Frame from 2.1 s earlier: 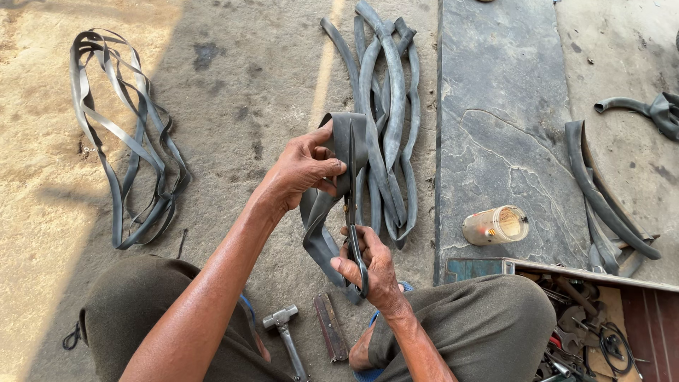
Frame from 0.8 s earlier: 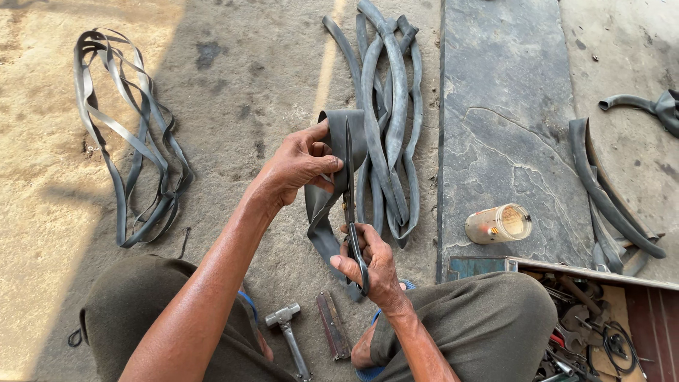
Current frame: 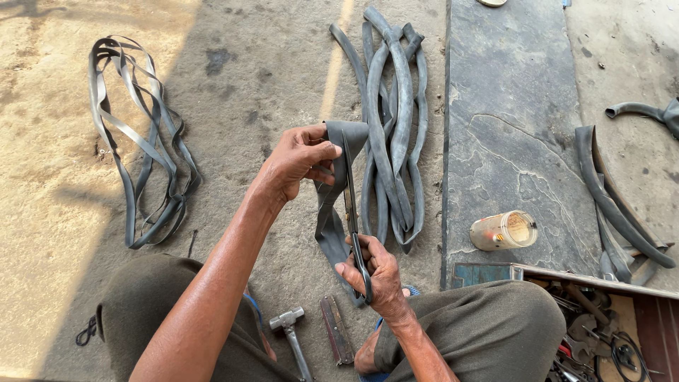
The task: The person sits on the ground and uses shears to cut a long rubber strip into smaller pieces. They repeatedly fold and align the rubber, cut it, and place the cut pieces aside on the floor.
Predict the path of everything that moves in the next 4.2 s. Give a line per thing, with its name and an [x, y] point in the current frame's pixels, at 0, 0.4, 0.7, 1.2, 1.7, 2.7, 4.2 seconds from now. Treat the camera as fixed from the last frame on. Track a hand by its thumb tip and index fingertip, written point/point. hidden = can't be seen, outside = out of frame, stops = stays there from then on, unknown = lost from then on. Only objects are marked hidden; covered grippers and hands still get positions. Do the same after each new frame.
left hand: [340, 151]/[344, 138] [347, 162]/[352, 134] [350, 166]/[353, 133] [349, 168]/[352, 134] [333, 149]/[336, 127] [345, 166]/[348, 133] [342, 149]/[347, 137]

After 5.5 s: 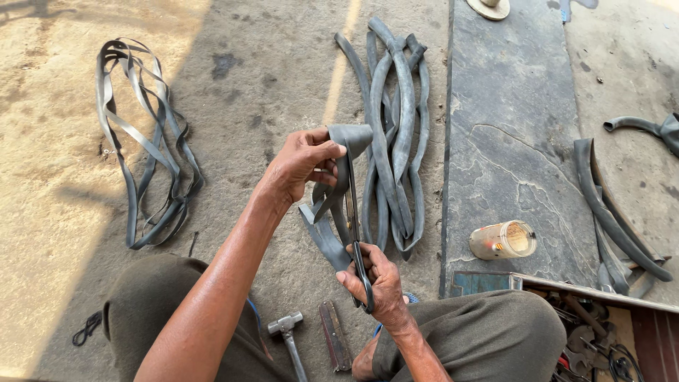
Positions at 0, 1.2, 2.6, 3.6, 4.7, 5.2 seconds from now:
left hand: [344, 151]/[349, 138] [349, 174]/[355, 143] [343, 160]/[349, 144] [350, 173]/[352, 139] [350, 176]/[354, 141] [347, 171]/[350, 144]

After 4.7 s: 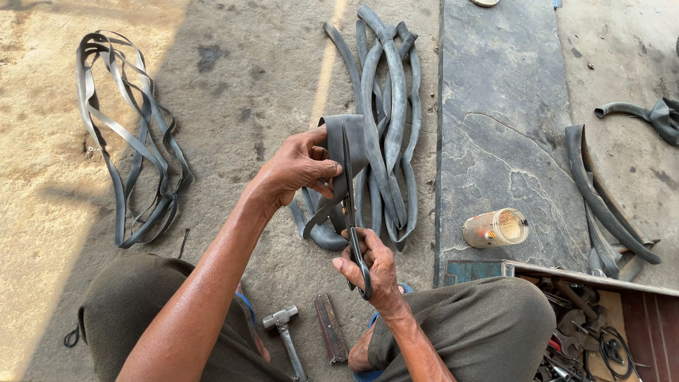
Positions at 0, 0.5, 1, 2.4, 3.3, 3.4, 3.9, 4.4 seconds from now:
long flat grey rubber strip: [339, 185] [337, 182] [339, 183] [339, 184] [327, 178] [332, 180] [344, 186] [337, 181]
left hand: [340, 168]/[343, 133] [336, 163]/[339, 136] [341, 164]/[344, 130] [340, 164]/[339, 124] [325, 149]/[328, 115] [331, 154]/[330, 119] [344, 169]/[339, 125] [336, 158]/[337, 132]

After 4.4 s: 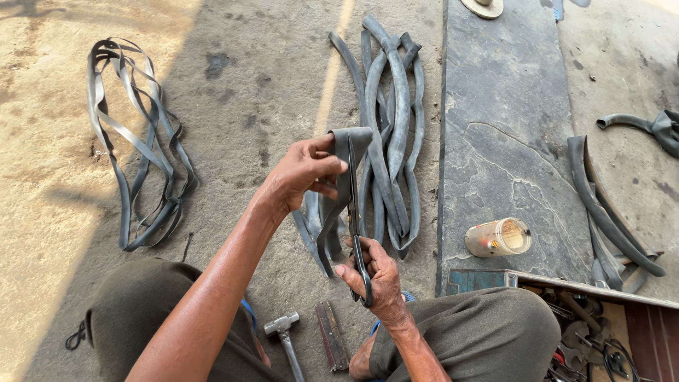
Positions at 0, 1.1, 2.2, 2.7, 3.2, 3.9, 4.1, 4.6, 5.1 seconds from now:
left hand: [342, 165]/[343, 140] [346, 173]/[350, 140] [348, 178]/[352, 142] [334, 157]/[338, 141] [346, 174]/[350, 142] [338, 160]/[342, 141] [335, 161]/[341, 136] [348, 178]/[350, 144] [342, 163]/[343, 141]

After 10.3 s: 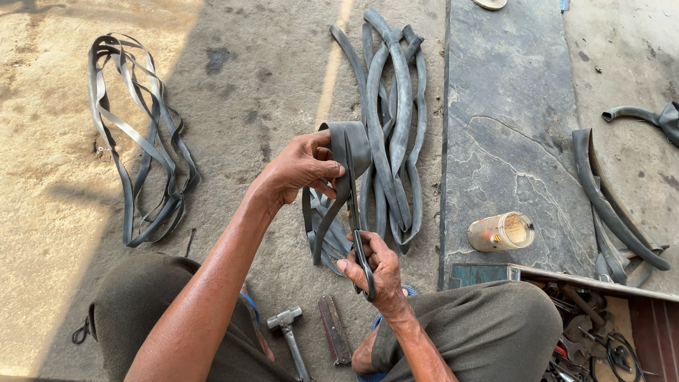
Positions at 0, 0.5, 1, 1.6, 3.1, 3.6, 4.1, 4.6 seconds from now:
left hand: [343, 169]/[347, 141] [336, 155]/[341, 135] [349, 175]/[358, 147] [337, 151]/[343, 136] [338, 152]/[343, 137] [347, 151]/[351, 133] [354, 152]/[355, 130] [357, 163]/[365, 139]

